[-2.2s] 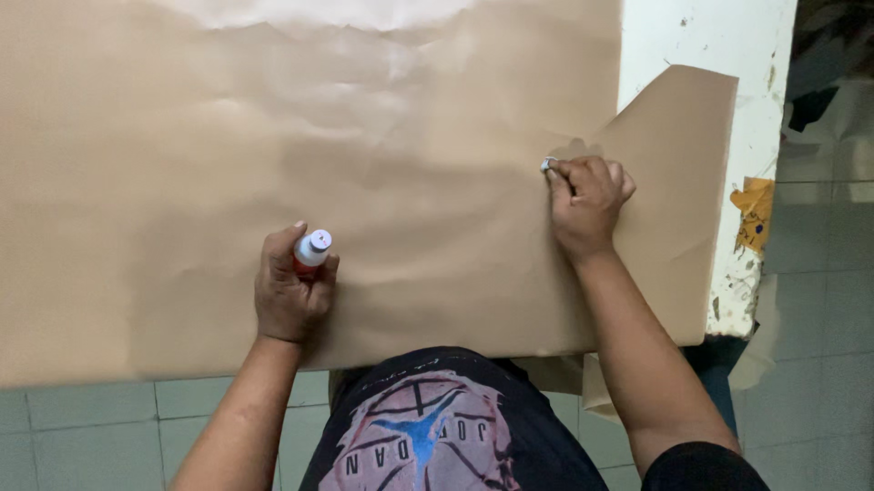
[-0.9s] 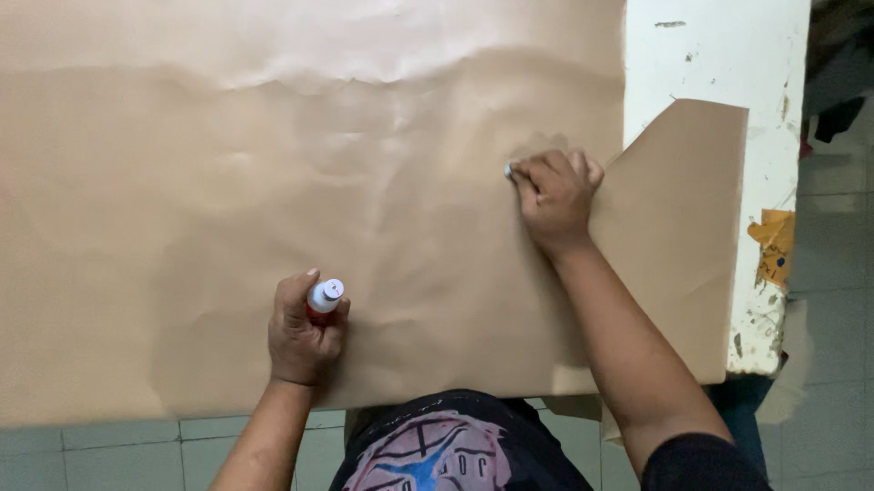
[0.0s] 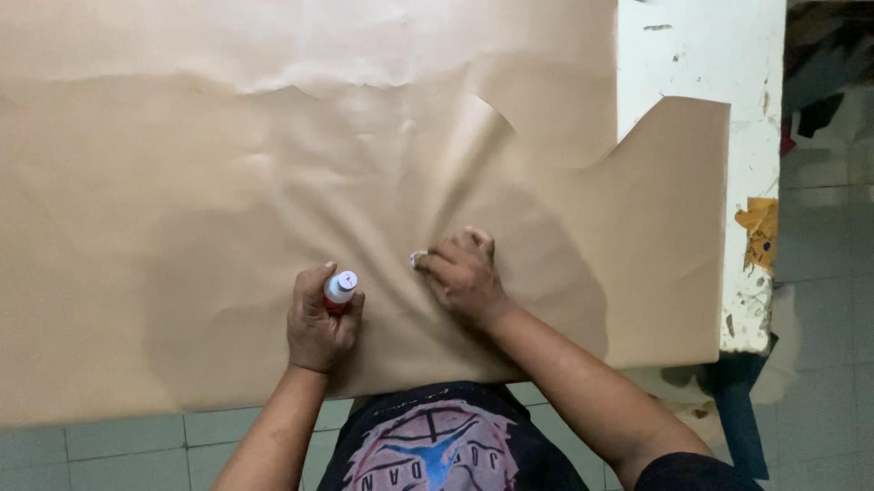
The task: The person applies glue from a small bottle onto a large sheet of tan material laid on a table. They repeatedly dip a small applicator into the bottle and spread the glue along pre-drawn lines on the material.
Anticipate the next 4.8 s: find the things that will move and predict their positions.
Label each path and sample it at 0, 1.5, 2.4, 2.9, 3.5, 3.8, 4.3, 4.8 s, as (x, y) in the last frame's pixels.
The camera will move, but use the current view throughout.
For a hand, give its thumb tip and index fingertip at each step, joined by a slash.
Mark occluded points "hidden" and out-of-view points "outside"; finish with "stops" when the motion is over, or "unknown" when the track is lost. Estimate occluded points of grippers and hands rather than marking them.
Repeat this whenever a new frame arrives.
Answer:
small white bottle with red label: (339, 292) (461, 298) (409, 285) (406, 285) (396, 284) (387, 287) (381, 295) (385, 295)
small whitish cloth applicator: (418, 259) (490, 296) (541, 300) (584, 329) (578, 318) (618, 275) (632, 248) (617, 265)
left hand: (360, 290)/(331, 263) (441, 305)/(477, 285) (413, 300)/(414, 264) (412, 299)/(412, 263) (403, 298)/(406, 265) (394, 300)/(396, 264) (385, 308)/(389, 269) (388, 309)/(390, 269)
right hand: (431, 241)/(428, 234) (495, 311)/(489, 292) (541, 299)/(540, 297) (585, 334)/(586, 331) (583, 331)/(584, 331) (616, 289)/(616, 286) (640, 260)/(640, 256) (630, 275)/(627, 271)

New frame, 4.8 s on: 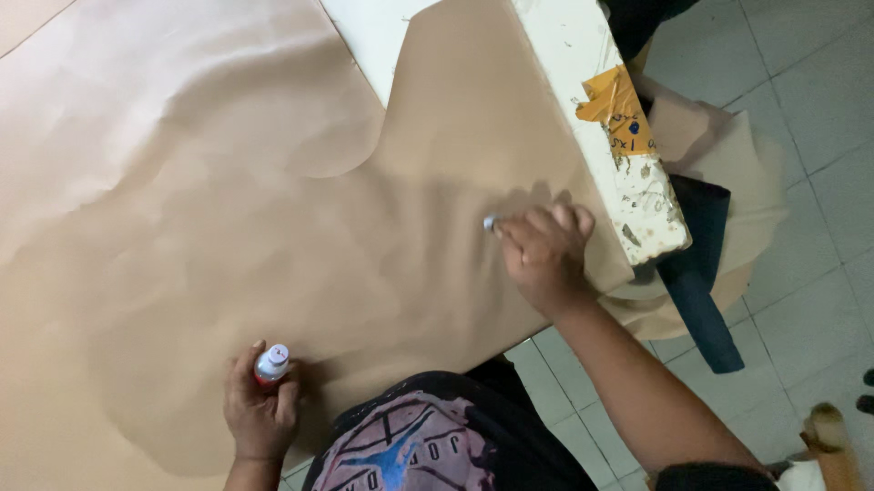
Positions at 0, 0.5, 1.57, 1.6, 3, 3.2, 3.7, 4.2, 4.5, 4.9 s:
small white bottle with red label: (270, 366) (365, 297) (352, 276) (354, 276) (278, 292) (283, 289) (284, 291) (284, 289) (284, 279) (281, 271)
small whitish cloth applicator: (490, 224) (423, 251) (403, 263) (405, 262) (454, 155) (512, 115) (454, 189) (446, 177) (514, 98) (615, 254)
left hand: (285, 373)/(261, 340) (368, 315)/(348, 270) (343, 285)/(362, 255) (346, 285)/(361, 255) (293, 292)/(258, 269) (294, 295)/(261, 267) (297, 298)/(262, 268) (302, 291)/(265, 267) (300, 283)/(263, 259) (300, 273)/(266, 251)
right hand: (508, 228)/(502, 226) (447, 250)/(434, 240) (415, 267)/(395, 260) (413, 268)/(397, 260) (483, 143)/(486, 145) (495, 126)/(501, 129) (459, 191)/(466, 190) (451, 176)/(454, 173) (524, 106)/(527, 103) (627, 256)/(623, 235)

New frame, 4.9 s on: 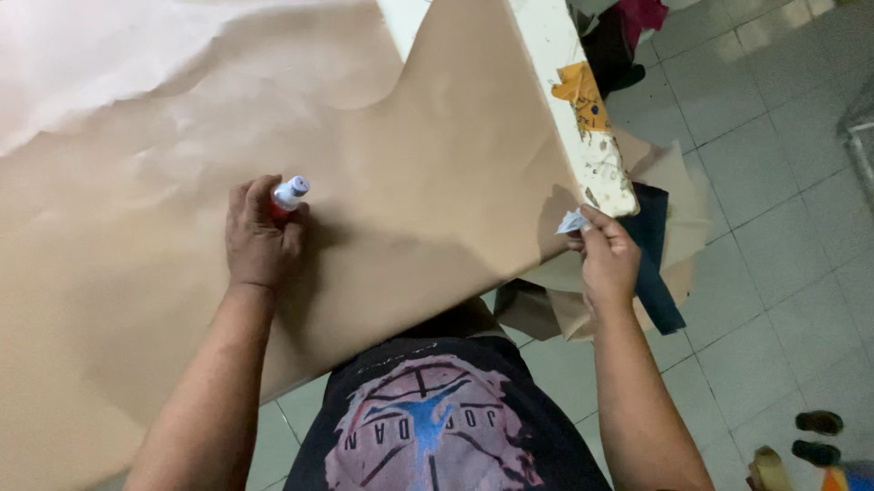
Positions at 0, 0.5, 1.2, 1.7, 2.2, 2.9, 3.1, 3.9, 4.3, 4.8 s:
small white bottle with red label: (285, 199) (356, 230) (370, 237) (447, 192) (466, 171) (476, 176) (471, 183) (429, 246) stops
small whitish cloth applicator: (572, 221) (525, 149) (498, 154) (518, 124) (478, 166) (486, 178) (483, 184) (462, 74) (445, 138) (408, 117)
left hand: (301, 206)/(276, 175) (379, 230)/(350, 208) (391, 229)/(360, 209) (461, 208)/(438, 171) (460, 193)/(465, 143) (465, 199)/(477, 152) (462, 205)/(469, 160) (452, 244)/(413, 230) stops
right hand: (582, 221)/(578, 205) (531, 156)/(529, 146) (505, 167)/(507, 160) (528, 131)/(521, 123) (491, 172)/(478, 162) (495, 180)/(477, 169) (497, 182)/(481, 181) (463, 98)/(464, 96) (452, 125)/(451, 120) (422, 120)/(421, 117)

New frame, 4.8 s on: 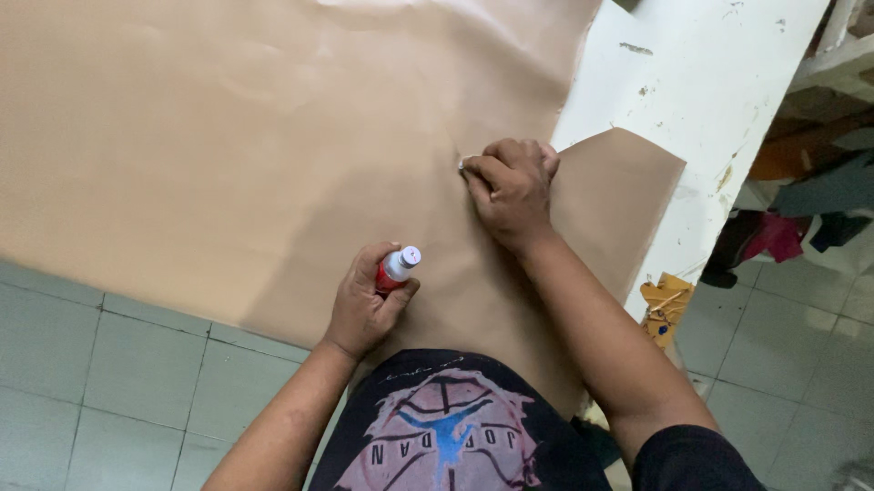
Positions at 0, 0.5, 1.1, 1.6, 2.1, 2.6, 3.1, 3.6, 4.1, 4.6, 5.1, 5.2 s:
small white bottle with red label: (395, 270) (393, 269) (391, 256) (384, 252) (372, 250) (365, 245) (359, 238) (350, 238) (349, 242) (352, 257) stops
small whitish cloth applicator: (464, 164) (466, 235) (508, 240) (470, 244) (587, 177) (550, 250) (496, 277) (564, 273) (584, 245) (605, 209) (610, 166) (619, 149)
left hand: (414, 283)/(394, 247) (414, 282)/(394, 245) (409, 271)/(391, 236) (401, 265)/(381, 230) (391, 263)/(373, 230) (385, 257)/(367, 225) (380, 251)/(356, 220) (372, 249)/(348, 219) (372, 252)/(348, 221) (371, 267)/(349, 237) (375, 271)/(353, 240) (375, 273)/(354, 242)
right hand: (473, 175)/(474, 173) (481, 227)/(482, 222) (508, 251)/(509, 248) (487, 231)/(487, 231) (564, 189)/(569, 194) (564, 239)/(565, 239) (513, 281)/(508, 277) (576, 270)/(582, 269) (589, 251)/(591, 250) (607, 213)/(610, 214) (624, 159)/(627, 162) (626, 150)/(629, 151)

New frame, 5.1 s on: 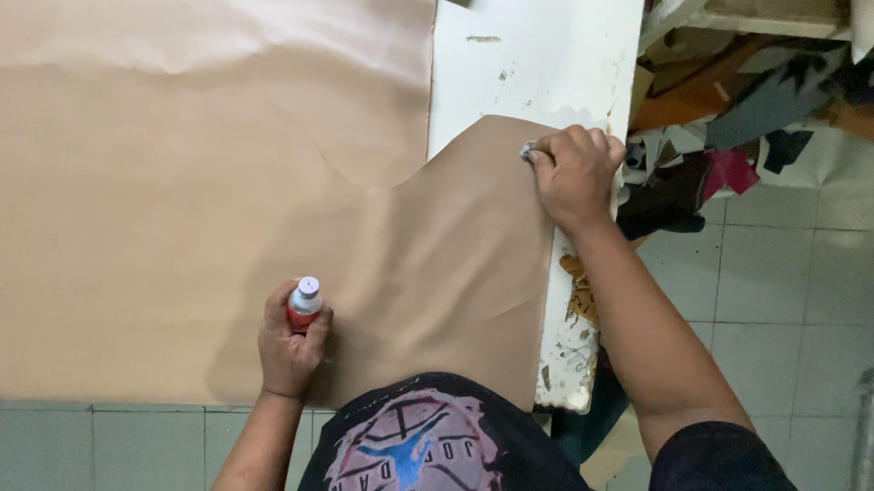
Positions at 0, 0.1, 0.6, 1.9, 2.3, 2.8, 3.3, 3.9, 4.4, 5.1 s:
small whitish cloth applicator: (529, 151) (532, 133) (529, 102) (543, 101) (538, 155) (493, 179) (489, 230) (498, 164) (457, 169) (483, 249)
right hand: (539, 142)/(543, 144) (538, 132)/(541, 133) (529, 108)/(531, 111) (542, 102)/(545, 106) (544, 152)/(545, 150) (499, 179)/(498, 174) (497, 223)/(502, 219) (495, 177)/(502, 180) (465, 177)/(464, 180) (492, 249)/(492, 244)

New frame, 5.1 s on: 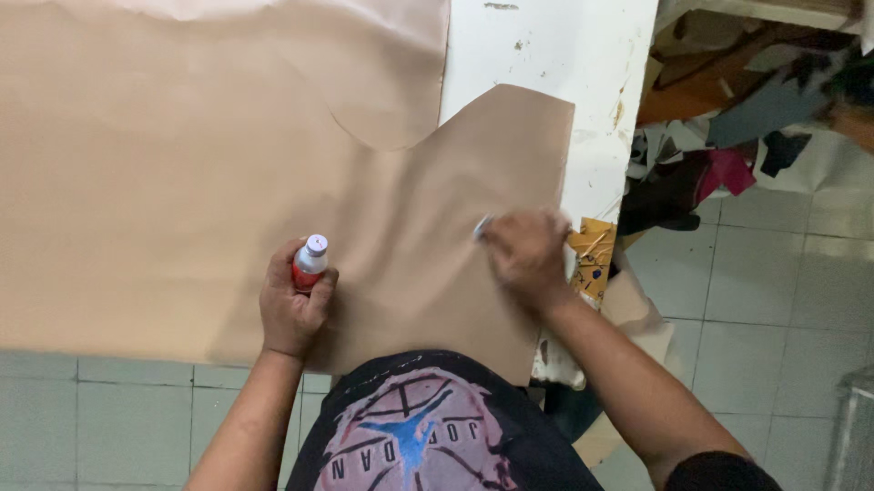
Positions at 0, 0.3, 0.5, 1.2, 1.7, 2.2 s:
small white bottle with red label: (309, 263) (307, 259) (308, 258) (306, 257) (306, 250) (278, 288)
small whitish cloth applicator: (482, 228) (456, 235) (507, 174) (545, 107) (485, 293) (528, 162)
left hand: (331, 270)/(305, 243) (329, 265)/(302, 239) (332, 263)/(302, 236) (331, 259)/(301, 230) (333, 253)/(302, 224) (301, 300)/(277, 266)
right hand: (491, 228)/(491, 223) (476, 221)/(476, 220) (495, 196)/(493, 197) (532, 104)/(539, 105) (484, 301)/(488, 292) (517, 161)/(529, 167)

